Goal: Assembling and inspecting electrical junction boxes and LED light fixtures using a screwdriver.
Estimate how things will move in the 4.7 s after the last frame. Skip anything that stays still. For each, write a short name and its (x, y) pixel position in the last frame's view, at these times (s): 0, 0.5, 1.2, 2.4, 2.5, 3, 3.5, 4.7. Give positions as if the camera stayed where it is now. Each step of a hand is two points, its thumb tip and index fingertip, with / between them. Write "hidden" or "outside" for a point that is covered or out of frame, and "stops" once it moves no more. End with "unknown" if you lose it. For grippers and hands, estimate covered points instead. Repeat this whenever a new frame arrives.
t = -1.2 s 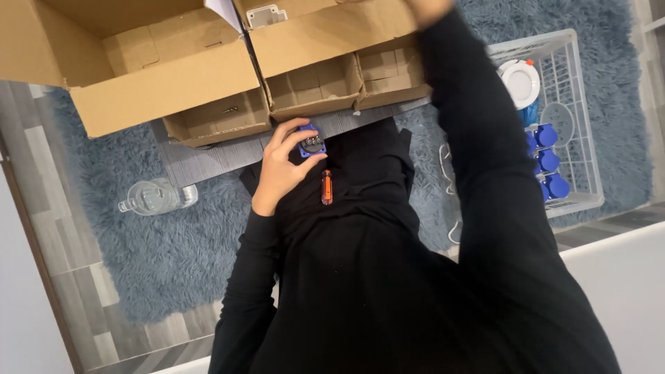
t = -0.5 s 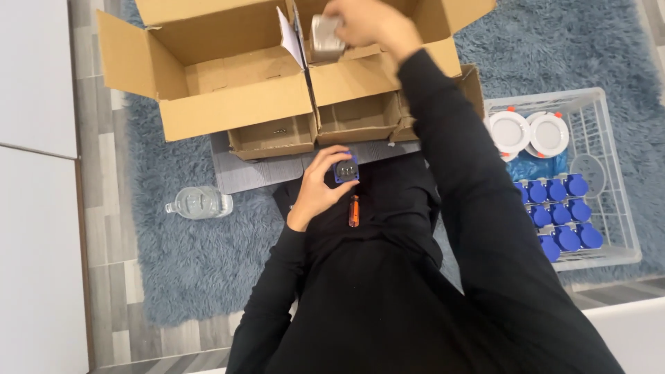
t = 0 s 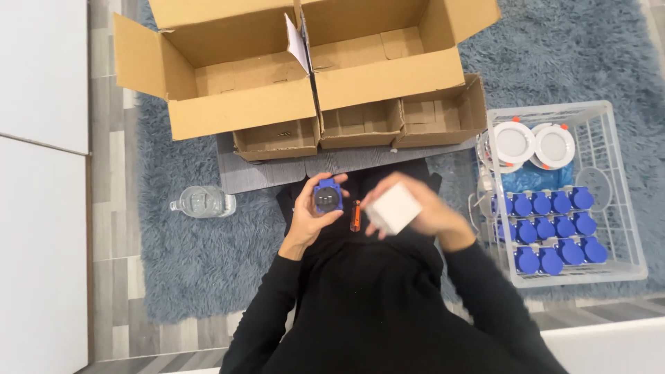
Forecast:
blue socket with flip cover: (327, 196) (330, 192) (362, 212) (335, 198) (341, 195) (344, 174) stops
white junction box base: (393, 209) (372, 205) hidden (337, 184) (340, 181) (339, 162) stops
left hand: (344, 214)/(329, 174) (319, 195)/(326, 166) (369, 226)/(365, 198) (356, 208)/(345, 176) (359, 204)/(344, 172) (363, 178)/(343, 154) stops
right hand: (389, 199)/(375, 193) (381, 222)/(365, 185) (361, 226)/(361, 193) (349, 201)/(343, 158) (347, 166)/(347, 142) (335, 137)/(356, 148) (341, 132)/(361, 142) (376, 162)/(372, 148)

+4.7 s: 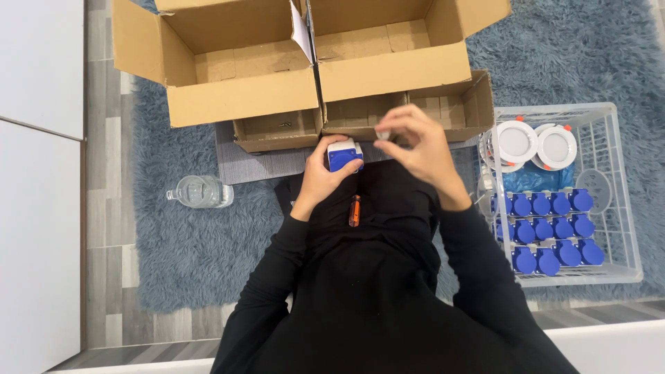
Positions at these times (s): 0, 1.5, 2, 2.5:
blue socket with flip cover: (344, 160) (353, 189) (366, 197) (334, 160)
white junction box base: (342, 146) (354, 172) (362, 179) (335, 171)
small grey cable plug: (383, 134) hidden hidden (355, 159)
left hand: (361, 165)/(346, 140) (371, 195)/(357, 164) (380, 200)/(366, 167) (360, 181)/(337, 142)
right hand: (378, 151)/(374, 137) (372, 184)/(374, 177) (378, 166)/(369, 175) (367, 218)/(350, 209)

